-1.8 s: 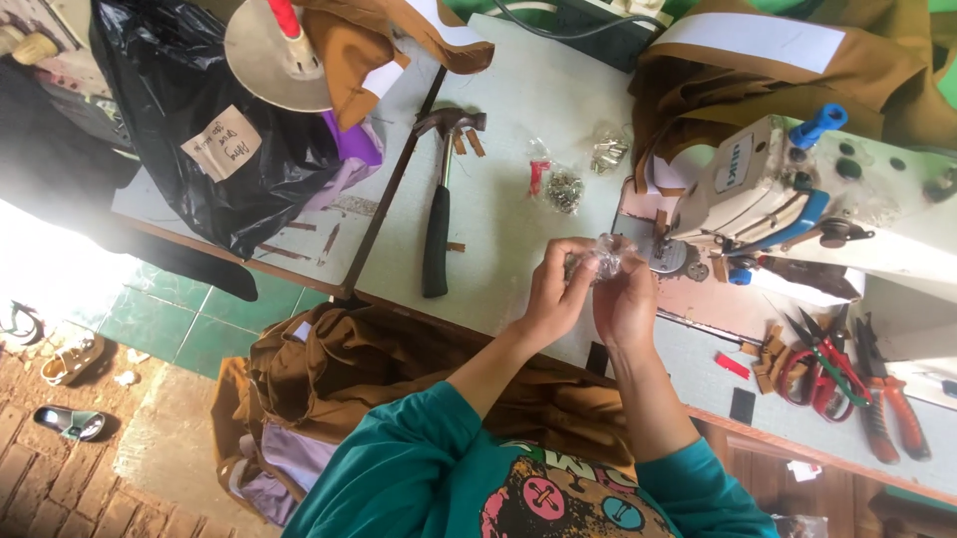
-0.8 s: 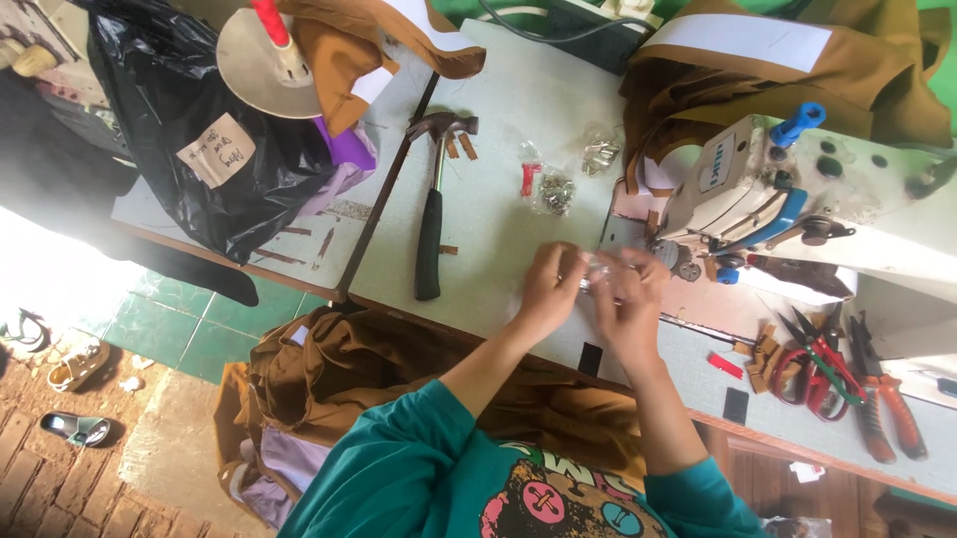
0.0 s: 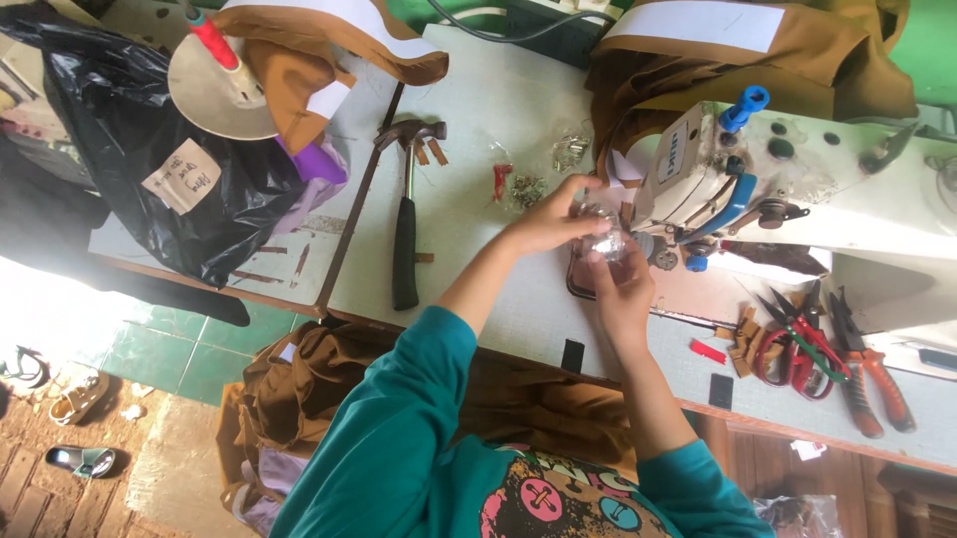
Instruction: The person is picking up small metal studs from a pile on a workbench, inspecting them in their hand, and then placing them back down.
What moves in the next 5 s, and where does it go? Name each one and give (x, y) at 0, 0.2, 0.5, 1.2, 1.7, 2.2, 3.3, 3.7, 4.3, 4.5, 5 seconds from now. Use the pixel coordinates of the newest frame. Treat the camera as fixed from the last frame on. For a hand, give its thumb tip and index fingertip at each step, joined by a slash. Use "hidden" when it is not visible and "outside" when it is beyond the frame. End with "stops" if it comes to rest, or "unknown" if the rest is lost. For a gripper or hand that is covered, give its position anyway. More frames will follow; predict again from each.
clear bag of shiny metal hooks: (603, 239) (603, 232) (618, 227) (601, 199) stops
small clear plastic stud bag: (522, 185) (522, 185) (522, 185) (520, 200) (508, 229) (488, 214) (454, 192) (443, 178) (511, 167) (534, 192) (550, 225)
pile of small metal studs: (526, 191) (526, 191) (526, 191) (526, 205) (516, 228) (489, 214) (515, 242) (507, 246) (494, 253) stops
left hand: (610, 222)/(599, 183) (624, 223)/(610, 185) (620, 219)/(617, 195) (514, 220)/(519, 211) (483, 262)/(484, 258) (470, 187)/(487, 186) (430, 182)/(443, 172) (407, 168)/(434, 157) (495, 153)/(501, 149) (543, 172)/(541, 169) (548, 192)/(562, 190)
right hand: (591, 248)/(616, 231) (581, 250)/(615, 240) (597, 255)/(605, 237) (557, 223)/(562, 207) (525, 236)/(530, 219) (549, 202)/(532, 201) (523, 209)/(509, 214) (465, 241)/(471, 244) (495, 249)/(506, 239) (566, 246)/(575, 224) (570, 250)/(573, 240)

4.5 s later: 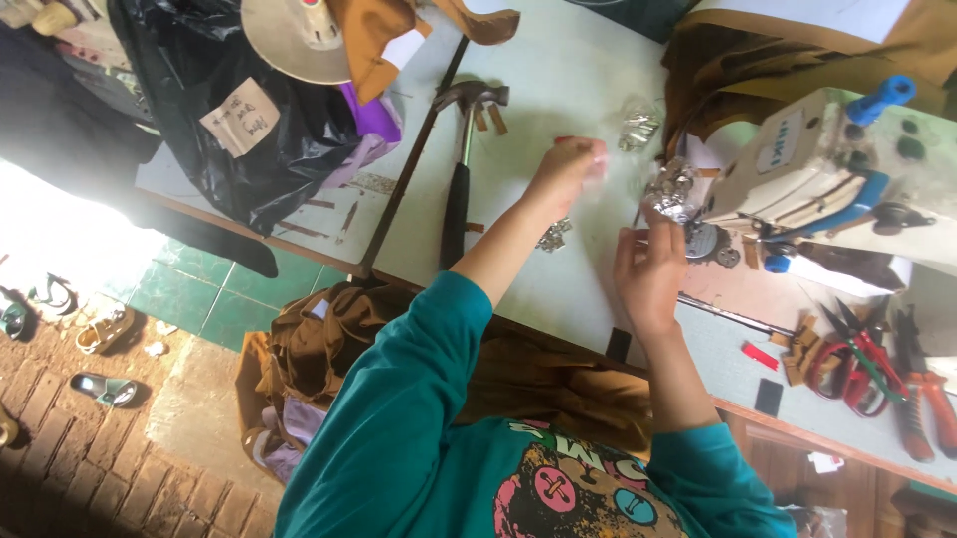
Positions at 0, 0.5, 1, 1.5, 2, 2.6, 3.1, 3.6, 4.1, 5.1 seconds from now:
small clear plastic stud bag: (601, 172) (619, 208) (604, 186) (605, 197) (606, 173) stops
left hand: (609, 152)/(606, 149) (615, 174)/(629, 172) (581, 164)/(588, 154) (548, 236)/(557, 216) (563, 231)/(572, 218) (562, 222)/(568, 221) (558, 198)/(566, 191) (541, 180)/(555, 177) (510, 176)/(557, 172) (514, 175)/(563, 169)
right hand: (632, 231)/(646, 210) (632, 237)/(637, 227) (632, 203)/(636, 206) (623, 222)/(624, 206) (613, 218)/(607, 213) (599, 232)/(592, 228) (577, 231)/(578, 226) (581, 223)/(576, 223) (585, 201)/(580, 195) (568, 190)/(562, 194)

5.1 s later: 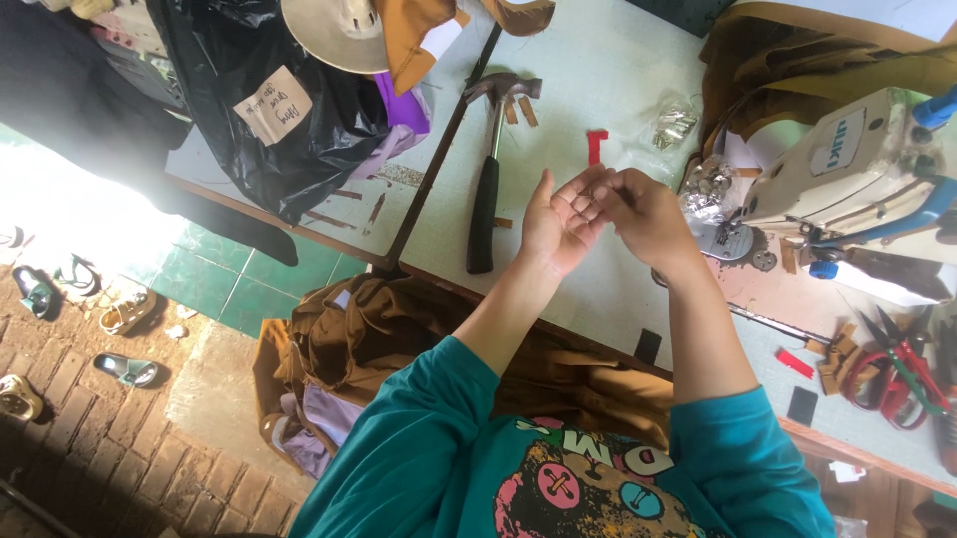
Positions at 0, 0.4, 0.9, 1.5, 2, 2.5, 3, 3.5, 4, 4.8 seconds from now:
small clear plastic stud bag: (646, 160) (646, 160) (646, 160) (646, 160) (646, 160) (646, 160) (646, 160) (642, 168) (641, 165) (633, 176)
left hand: (545, 170)/(596, 166) (549, 167)/(606, 163) (541, 175)/(580, 166) (534, 185)/(540, 167) (531, 185)/(563, 173) (535, 182)/(545, 179) (670, 229)/(678, 241) (601, 188)/(609, 173) (613, 181)/(620, 172) (544, 205)/(547, 194)
right hand: (604, 188)/(596, 192) (608, 195)/(602, 195) (582, 198)/(576, 185) (593, 218)/(588, 213) (589, 202)/(584, 201) (597, 224)/(589, 207) (640, 211)/(622, 201) (687, 193)/(647, 193) (721, 156)/(668, 171) (577, 226)/(573, 218)

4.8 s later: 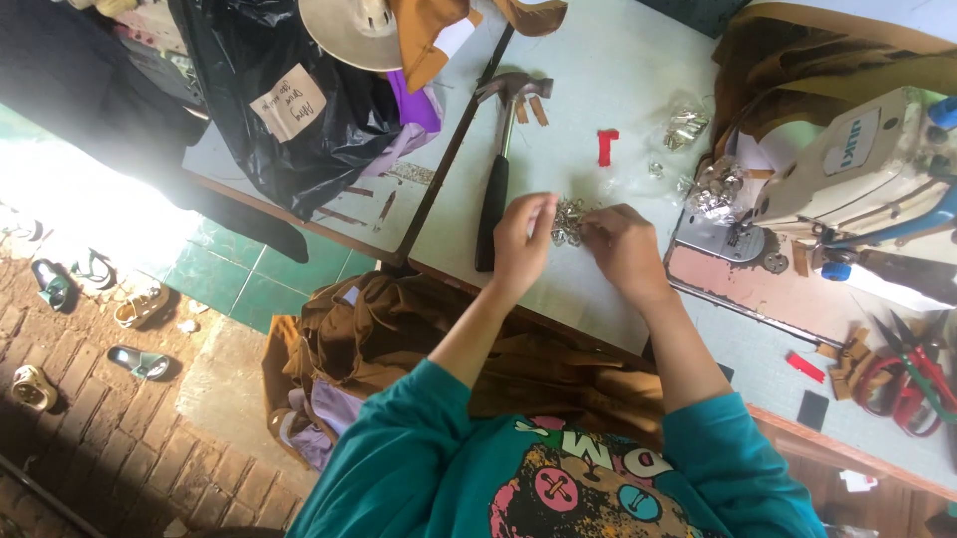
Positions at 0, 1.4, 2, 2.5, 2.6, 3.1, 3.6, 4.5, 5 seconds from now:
left hand: (554, 205)/(558, 194) (518, 188)/(558, 174) (515, 188)/(559, 178) (538, 198)/(584, 188) (533, 196)/(578, 187) (566, 211)/(577, 179) (549, 199)/(576, 180) (536, 196)/(568, 183) (560, 195)/(595, 179)
right hand: (587, 227)/(583, 219) (590, 249)/(586, 240) (597, 248)/(596, 246) (613, 221)/(607, 211) (616, 228)/(614, 218) (605, 238)/(605, 233) (613, 226)/(611, 223) (611, 235)/(610, 231) (638, 203)/(633, 203)

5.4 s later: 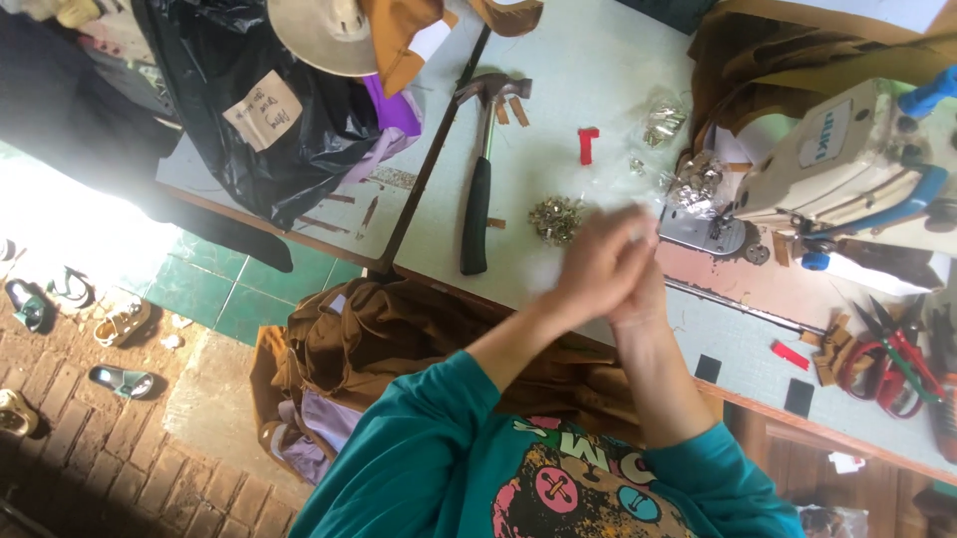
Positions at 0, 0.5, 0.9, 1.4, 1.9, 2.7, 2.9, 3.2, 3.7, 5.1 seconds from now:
left hand: (649, 241)/(656, 235) (605, 182)/(609, 175) (610, 178)/(616, 169) (609, 174)/(615, 165) (548, 215)/(562, 203) (552, 205)/(593, 190) (554, 204)/(592, 191) (550, 203)/(588, 187) (522, 194)/(526, 169) (548, 202)/(590, 189)
right hand: (647, 222)/(625, 212) (693, 175)/(649, 185) (705, 146)/(665, 169) (709, 155)/(669, 162) (582, 240)/(585, 236) (594, 226)/(597, 220) (588, 218)/(593, 211) (590, 213)/(592, 205) (590, 236)/(583, 229) (592, 229)/(589, 222)

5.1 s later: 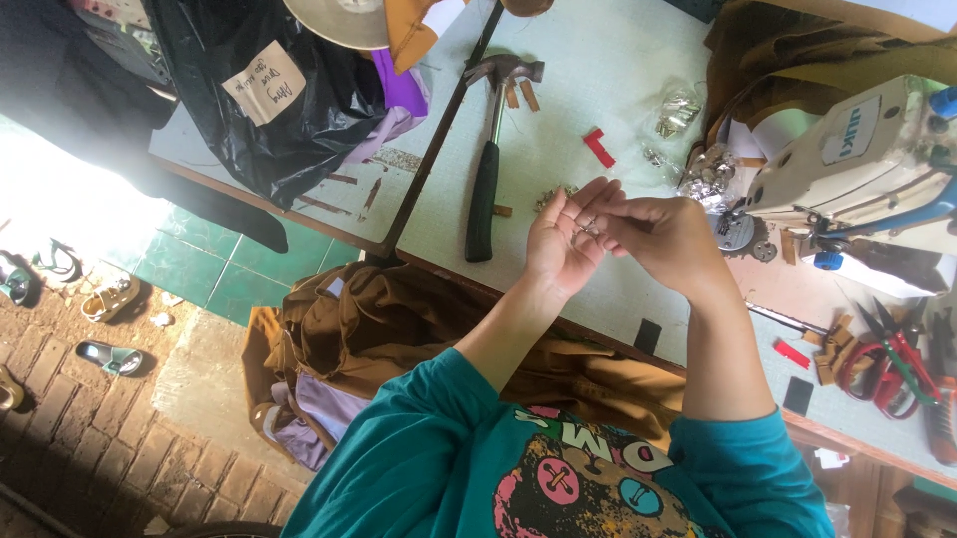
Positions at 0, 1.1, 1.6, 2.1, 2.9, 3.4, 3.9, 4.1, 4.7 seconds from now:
left hand: (559, 191)/(603, 180) (537, 195)/(552, 177) (558, 189)/(588, 177) (660, 209)/(669, 180) (626, 166)/(634, 160) (587, 172)/(591, 146) (556, 226)/(560, 221) (563, 221)/(568, 221) (568, 195)/(577, 184)
right hand: (606, 221)/(603, 213) (618, 217)/(618, 218) (618, 200)/(621, 188) (646, 210)/(623, 193) (718, 144)/(666, 169) (630, 199)/(626, 193) (600, 218)/(594, 214) (608, 219)/(604, 210) (616, 218)/(612, 206)

